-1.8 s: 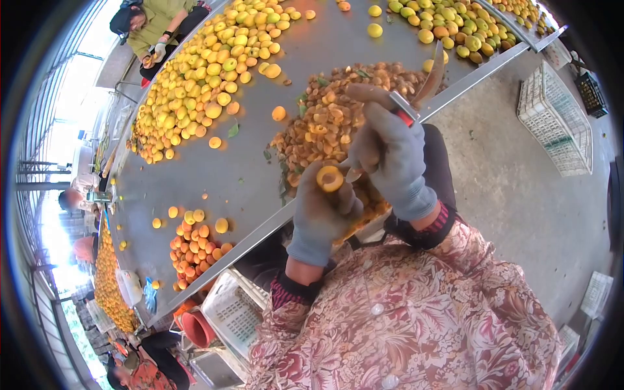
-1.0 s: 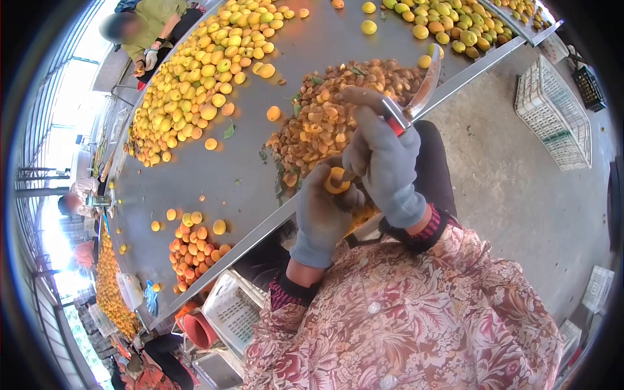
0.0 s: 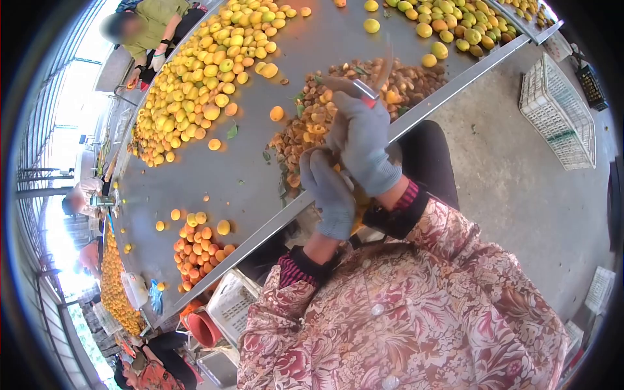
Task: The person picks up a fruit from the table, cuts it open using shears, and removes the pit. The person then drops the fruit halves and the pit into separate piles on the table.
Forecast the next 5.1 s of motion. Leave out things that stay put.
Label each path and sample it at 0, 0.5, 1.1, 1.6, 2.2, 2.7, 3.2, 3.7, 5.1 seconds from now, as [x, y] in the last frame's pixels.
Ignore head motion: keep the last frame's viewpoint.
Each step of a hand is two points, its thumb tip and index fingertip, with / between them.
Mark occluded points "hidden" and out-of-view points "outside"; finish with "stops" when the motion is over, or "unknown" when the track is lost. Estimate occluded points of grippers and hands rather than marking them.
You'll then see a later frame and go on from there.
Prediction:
curved knife with red handle: [370, 97] [368, 113] [398, 99] [398, 102] [389, 128] [345, 188] [343, 210] [345, 209] [339, 194]
orange apricot half: [334, 172] [325, 160] [292, 171] hidden hidden hidden hidden hidden hidden
orange apricot: [277, 113] [277, 113] [277, 113] [277, 113] [272, 105] [264, 171] [261, 185] [273, 191] [299, 174]
left hand: [334, 158]/[326, 150] [302, 141]/[319, 136] [289, 154]/[302, 152] [277, 150]/[276, 141] [279, 116]/[277, 94] [267, 190]/[248, 147] [248, 193]/[256, 162] [256, 196]/[275, 163] [282, 172]/[316, 162]
right hand: [339, 99]/[332, 86] [353, 97]/[347, 94] [379, 93]/[366, 87] [386, 101]/[370, 98] [375, 137]/[365, 137] [334, 199]/[325, 191] [332, 226]/[329, 214] [336, 225]/[342, 214] [341, 211]/[350, 197]

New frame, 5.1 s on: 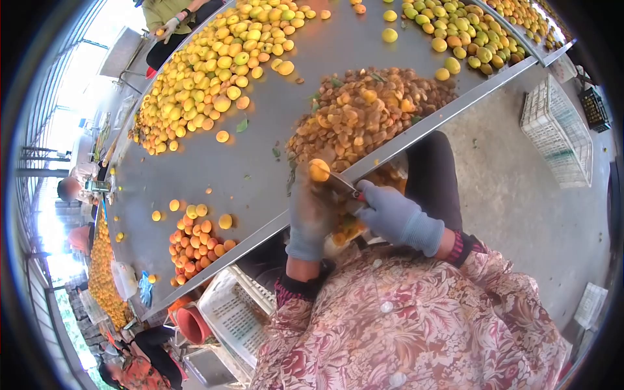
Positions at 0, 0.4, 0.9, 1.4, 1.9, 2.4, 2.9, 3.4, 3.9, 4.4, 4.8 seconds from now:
curved knife with red handle: [355, 194] [355, 189] [356, 190] [345, 191] [355, 193] [351, 186] [353, 189] [362, 161] [382, 164] [401, 163] [337, 158]
orange apricot: [319, 171] [320, 172] [320, 170] [324, 169] [333, 173] [336, 166] [330, 165] [339, 182] [305, 178] [305, 173] [325, 189]
left hand: [302, 167]/[335, 160] [303, 165]/[339, 159] [305, 164]/[336, 156] [299, 163]/[349, 160] [311, 168]/[330, 148] [336, 170]/[351, 159] [308, 160]/[349, 160] [348, 189]/[340, 168] [290, 178]/[325, 161] [294, 168]/[323, 159] [323, 164]/[327, 148]
right hand: [356, 210]/[364, 198] [355, 210]/[360, 190] [354, 208]/[357, 187] [346, 201]/[359, 191] [350, 206]/[363, 195] [346, 192]/[361, 187] [351, 199]/[361, 188] [348, 165]/[338, 163] [371, 176]/[354, 178] [385, 169]/[379, 158] [321, 173]/[320, 158]

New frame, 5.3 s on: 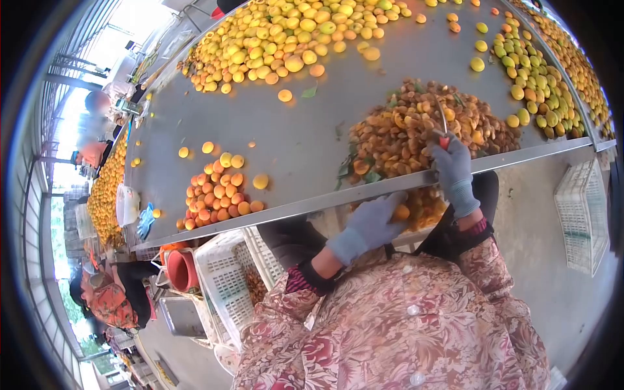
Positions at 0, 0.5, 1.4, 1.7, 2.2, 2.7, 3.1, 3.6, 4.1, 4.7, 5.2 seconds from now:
curved knife with red handle: [445, 139] [487, 195] [413, 193] [419, 224] [418, 230] [414, 222] [399, 202] [405, 201] [408, 199] [410, 195] [401, 194]
orange apricot: [285, 96] [285, 96] [344, 148] [350, 182] [359, 192] [366, 184] [375, 168] [390, 169] [396, 169] [402, 169] [394, 170]
left hand: [403, 222]/[403, 199] [264, 116]/[260, 101] [339, 166]/[336, 117] [351, 201]/[348, 143] [339, 205]/[366, 168] [361, 185]/[376, 160] [357, 161]/[393, 149] [372, 163]/[404, 161] [381, 168]/[409, 168] [400, 165]/[410, 166] [376, 153]/[406, 172]
right hand: [430, 144]/[428, 136] [473, 193]/[464, 192] [401, 204]/[395, 196] [408, 238]/[410, 228] [408, 245]/[415, 232] [407, 235]/[422, 233] [392, 215]/[405, 216] [400, 213]/[414, 210] [403, 211]/[415, 208] [407, 205]/[418, 204] [398, 203]/[410, 197]

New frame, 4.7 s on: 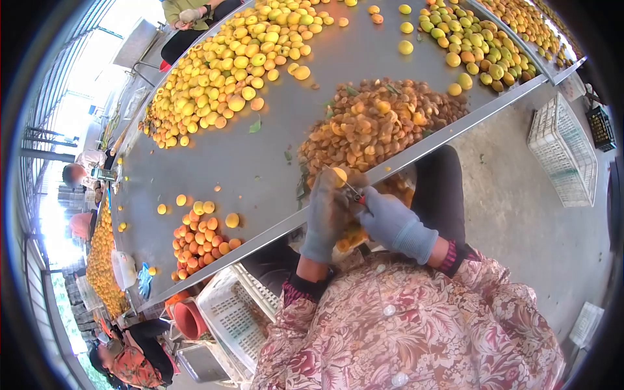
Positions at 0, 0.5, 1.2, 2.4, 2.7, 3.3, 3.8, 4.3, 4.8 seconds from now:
curved knife with red handle: [358, 197] [352, 198] [359, 174] [368, 153] [365, 148] [368, 153] [362, 162] [356, 146] [409, 168]
orange apricot: [336, 176] [333, 179] hidden [340, 172] [343, 173] [348, 177] [344, 184] [322, 173] [330, 183]
left hand: [335, 173]/[348, 170] [315, 168]/[348, 177] [335, 184]/[333, 184] [355, 184]/[336, 153] [350, 189]/[332, 151] [347, 190]/[335, 161] [356, 187]/[333, 170] [322, 159]/[327, 161] [308, 178]/[344, 172]
right hand: [356, 207]/[369, 203] [351, 207]/[362, 198] [345, 179]/[343, 183] [345, 146]/[340, 157] [347, 144]/[337, 157] [351, 153]/[344, 161] [342, 159]/[342, 178] [337, 148]/[336, 163] [392, 168]/[385, 163]

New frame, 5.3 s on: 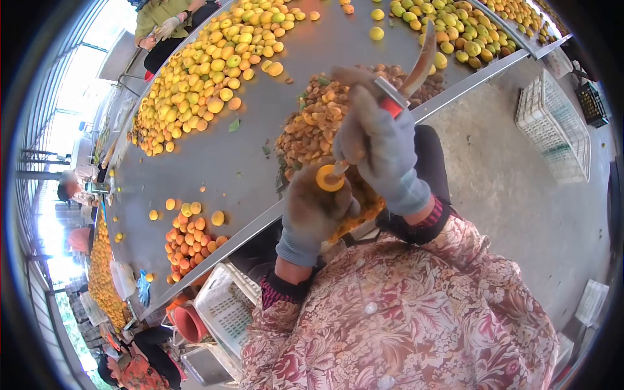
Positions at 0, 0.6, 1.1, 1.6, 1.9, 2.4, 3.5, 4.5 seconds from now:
curved knife with red handle: [393, 103] [394, 108] [392, 112] [377, 120] [367, 112] [338, 126] [323, 136] [343, 120]
orange apricot: [330, 177] [327, 170] [330, 171] [329, 172] [329, 162] hidden [308, 162] hidden
yellow apricot: [217, 217] [217, 217] [217, 217] [217, 217] [217, 217] [217, 217] [217, 217] [212, 205]
left hand: [329, 182]/[341, 174] [313, 158]/[338, 166] [304, 169]/[330, 147] [324, 160]/[331, 156] [319, 148]/[332, 145] [319, 147]/[329, 152] [292, 146]/[313, 146] [219, 210]/[210, 198]
right hand: [364, 91]/[336, 78] [357, 100]/[341, 88] [362, 100]/[344, 88] [347, 105]/[336, 95] [339, 100]/[330, 89] [318, 101]/[307, 90] [309, 138]/[312, 140] [330, 127]/[330, 133]

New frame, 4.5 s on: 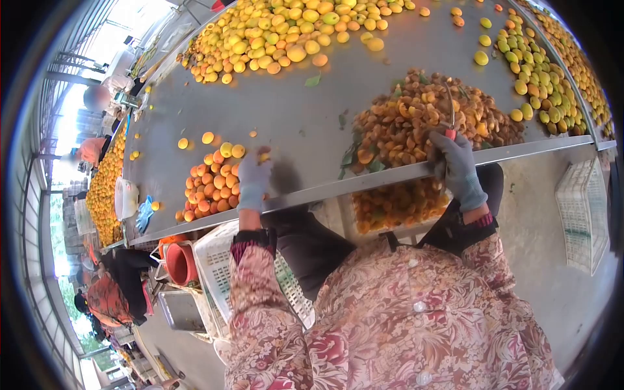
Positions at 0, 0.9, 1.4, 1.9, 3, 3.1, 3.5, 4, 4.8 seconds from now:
curved knife with red handle: [450, 132] [418, 212] [411, 213] [402, 208] [407, 197] [409, 191] [404, 189] [416, 184] [416, 187]
yellow apricot: [263, 156] [381, 159] [378, 164] [371, 164] [395, 165] [398, 158] [401, 161] [406, 155] [409, 156]
left hand: [269, 164]/[262, 147] [338, 144]/[374, 128] [347, 146]/[373, 139] [346, 149]/[372, 154] [365, 152]/[405, 161] [366, 151]/[406, 155] [370, 151]/[403, 161] [387, 153]/[405, 150] [387, 144]/[412, 152]
right hand: [436, 132]/[432, 137] [411, 225]/[407, 213] [405, 226]/[418, 217] [398, 221]/[410, 213] [400, 203]/[409, 202] [401, 200]/[406, 195] [395, 195]/[401, 192] [407, 201]/[400, 179] [406, 191]/[408, 197]

